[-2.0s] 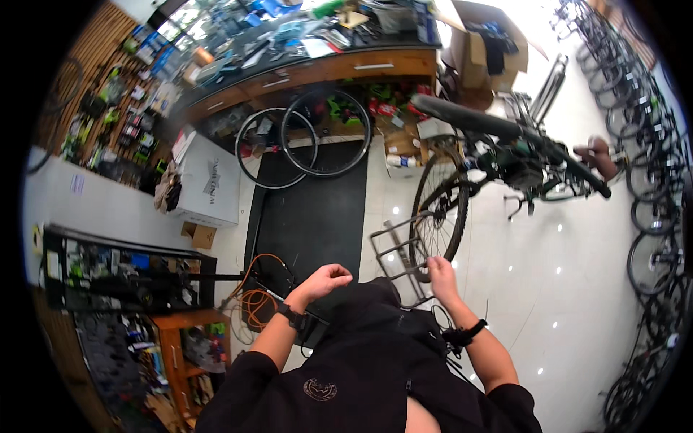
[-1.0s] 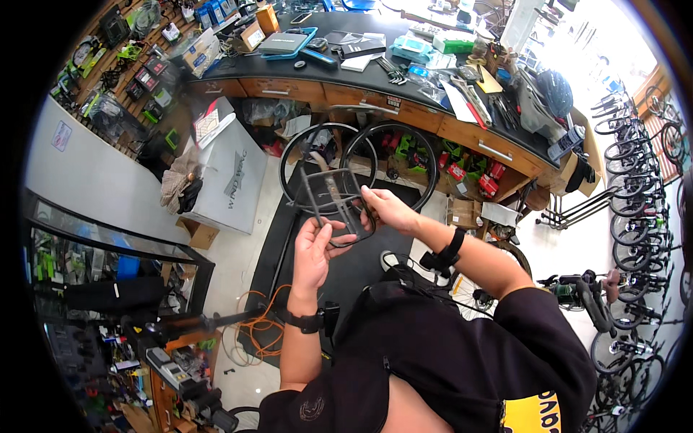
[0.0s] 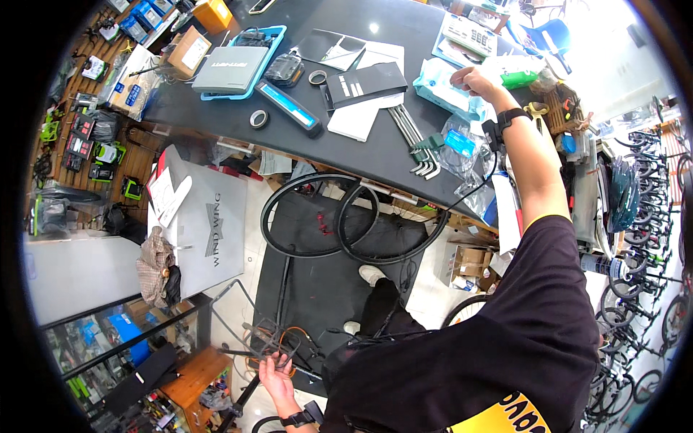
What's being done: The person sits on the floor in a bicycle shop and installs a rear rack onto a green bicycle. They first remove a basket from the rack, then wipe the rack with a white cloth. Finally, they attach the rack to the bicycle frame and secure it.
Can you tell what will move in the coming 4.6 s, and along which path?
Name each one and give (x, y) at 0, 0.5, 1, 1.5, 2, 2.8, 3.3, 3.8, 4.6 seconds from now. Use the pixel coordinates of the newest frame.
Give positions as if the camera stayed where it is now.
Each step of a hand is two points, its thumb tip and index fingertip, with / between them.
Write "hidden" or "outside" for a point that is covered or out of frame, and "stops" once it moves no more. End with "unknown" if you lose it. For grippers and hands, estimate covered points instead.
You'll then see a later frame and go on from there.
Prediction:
black metal bicycle rack: (260, 330) (259, 325) (248, 320) (233, 305) (240, 291) (376, 343) (456, 423) outside outside
white wipe cloth: hidden hidden hidden (478, 72) (500, 114) (418, 327) (473, 399) outside (472, 432)
left hand: (268, 358)/(269, 356) (271, 346)/(272, 342) (262, 356)/(263, 350) (250, 353)/(253, 347) (242, 337)/(245, 333) (327, 365)/(336, 360) (410, 425)/(414, 421) outside outside/(483, 432)
right hand: (463, 80)/(453, 80) (460, 78)/(463, 81) (468, 67)/(470, 65) (495, 40)/(496, 37) (535, 92)/(537, 87) (433, 323)/(432, 311) (475, 403)/(474, 397) outside outside/(478, 431)

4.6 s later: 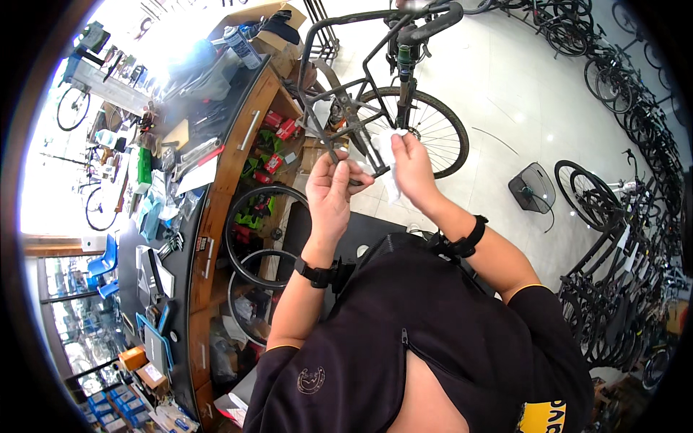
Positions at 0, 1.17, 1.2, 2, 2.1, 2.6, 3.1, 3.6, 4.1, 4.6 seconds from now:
black metal bicycle rack: (346, 108) (390, 159) (391, 158) (361, 142) (360, 138) (371, 145) (335, 134) (358, 142) (338, 135) (342, 141)
white wipe cloth: (392, 160) (440, 106) (440, 101) (388, 122) (400, 147) (376, 110) (364, 127) (399, 109) (364, 99) (376, 118)
left hand: (347, 164)/(353, 156) (357, 155)/(362, 170) (355, 152)/(361, 169) (359, 161)/(363, 176) (356, 163)/(361, 176) (365, 160)/(367, 175) (364, 153)/(362, 156) (369, 173)/(366, 180) (370, 167)/(361, 169) (364, 169)/(360, 167)
right hand: (396, 133)/(398, 148) (435, 101)/(448, 101) (437, 92)/(448, 97) (388, 119)/(379, 119) (392, 137)/(381, 138) (370, 78)/(375, 85) (366, 127)/(370, 130) (398, 96)/(392, 100) (378, 67)/(380, 90) (375, 86)/(379, 100)

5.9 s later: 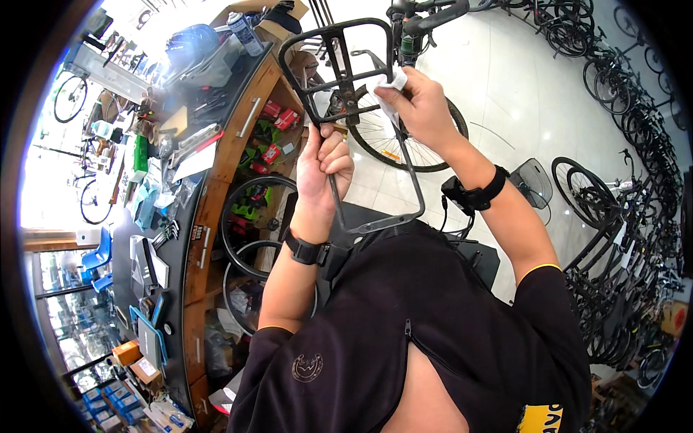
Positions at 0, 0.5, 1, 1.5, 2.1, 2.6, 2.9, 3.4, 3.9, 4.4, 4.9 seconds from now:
black metal bicycle rack: (352, 100) (365, 114) (373, 115) (390, 99) (372, 122) (354, 114) (373, 123) (344, 122) (362, 133) (368, 146) (381, 148)
white wipe cloth: (388, 95) (398, 51) (416, 67) (419, 48) (418, 106) (398, 149) (406, 136) (387, 134) (389, 80) (342, 120) (358, 111)
left hand: (310, 123)/(318, 136) (325, 130)/(323, 152) (323, 122)/(332, 134) (332, 130)/(313, 98) (333, 91)/(332, 95) (301, 107)/(302, 105) (298, 146)/(271, 122) (348, 148)/(313, 139) (345, 166)/(338, 176) (355, 170)/(342, 180) (366, 178)/(351, 186)
right hand: (380, 88)/(390, 96) (406, 37)/(403, 32) (419, 58)/(422, 53) (424, 34)/(422, 27) (408, 93)/(420, 99) (390, 116)/(386, 131) (397, 105)/(394, 123) (372, 128)/(390, 131) (379, 81)/(391, 96) (352, 118)/(367, 122) (351, 88)/(359, 99)

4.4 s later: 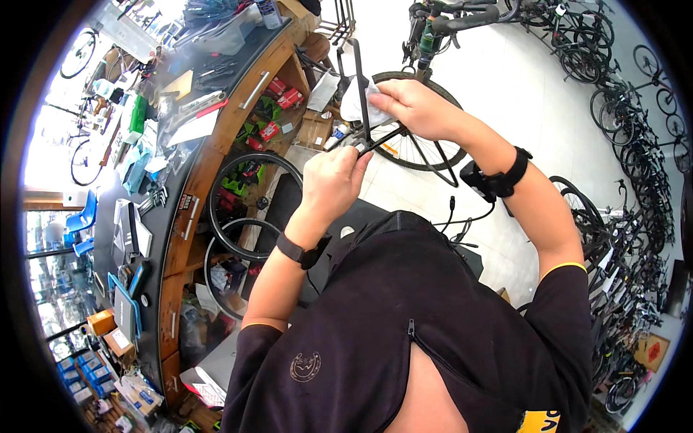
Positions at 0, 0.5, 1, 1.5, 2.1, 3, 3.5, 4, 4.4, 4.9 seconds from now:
black metal bicycle rack: (384, 132) (397, 136) (397, 142) (403, 143) (405, 154) (335, 96) (345, 64) (371, 65) (390, 73) (392, 82)
white wipe cloth: (362, 102) (379, 95) (368, 112) (366, 117) (425, 75) (434, 70) (423, 48) (367, 96) (384, 87) (380, 76)
left hand: (367, 154)/(352, 163) (376, 164)/(360, 170) (379, 151)/(362, 160) (379, 151)/(360, 160) (340, 125)/(338, 136) (294, 102)/(308, 128) (304, 90)/(320, 115) (321, 84)/(335, 108) (342, 89)/(354, 116) (345, 94)/(355, 119)
right hand: (374, 100)/(386, 108) (377, 71)/(382, 84) (371, 137)/(375, 130) (376, 115)/(373, 108) (402, 56)/(402, 62) (451, 73)/(446, 63) (406, 91)/(408, 78) (375, 136)/(367, 127) (383, 121)/(389, 116) (395, 87)/(393, 79)

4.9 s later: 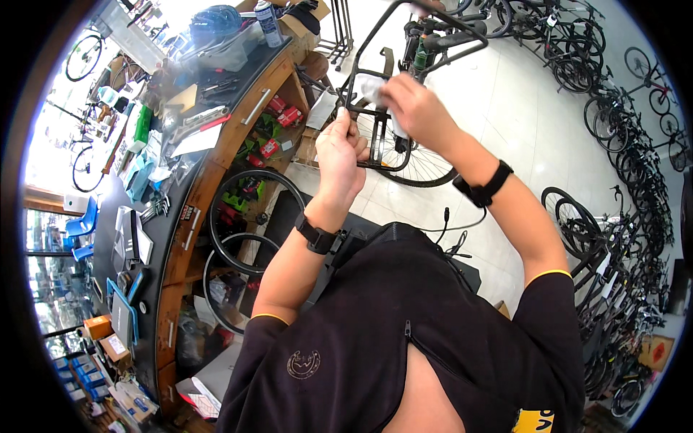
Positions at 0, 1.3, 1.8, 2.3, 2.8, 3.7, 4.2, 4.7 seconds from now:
black metal bicycle rack: (384, 97) (387, 91) (368, 97) (378, 136) (389, 148) (392, 138) (389, 141) (394, 121)
white wipe cloth: (374, 92) (359, 113) (365, 104) (408, 87) (422, 113) (418, 94) (423, 97) (477, 72)
left hand: (342, 109)/(350, 132) (340, 112)/(350, 136) (322, 113)/(333, 137) (319, 120)/(318, 149) (339, 126)/(330, 155) (335, 119)/(330, 149) (331, 121)/(331, 149) (336, 120)/(336, 145)
right hand: (388, 102)/(385, 94) (360, 116)/(363, 108) (381, 127)/(385, 121) (426, 98)/(421, 85) (423, 128)/(425, 122) (430, 108)/(422, 99) (434, 104)/(428, 91) (488, 59)/(482, 58)

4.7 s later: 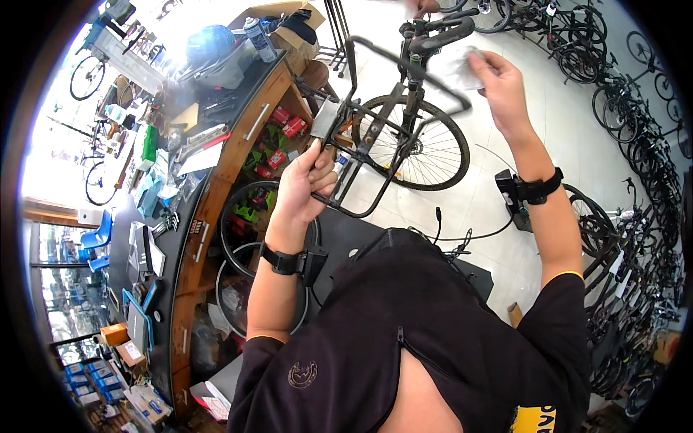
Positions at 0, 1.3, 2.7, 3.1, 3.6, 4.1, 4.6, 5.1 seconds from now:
black metal bicycle rack: (374, 135) (356, 130) (384, 127) (385, 116) (337, 113) (344, 109) (330, 104) (322, 100)
white wipe cloth: (459, 74) (403, 90) (339, 110) (335, 110) (372, 139) (336, 167) (371, 163) (352, 163)
left hand: (316, 140)/(318, 164) (315, 141)/(322, 160) (331, 136)/(343, 152) (329, 132)/(337, 151) (299, 127)/(308, 147) (306, 125)/(315, 142) (296, 127)/(306, 144) (299, 129)/(312, 145)
right hand: (470, 58)/(464, 57) (408, 72)/(414, 61) (340, 146)/(331, 127) (345, 133)/(339, 122) (376, 149)/(379, 143) (335, 167)/(339, 161) (378, 133)/(370, 134) (371, 138)/(353, 149)

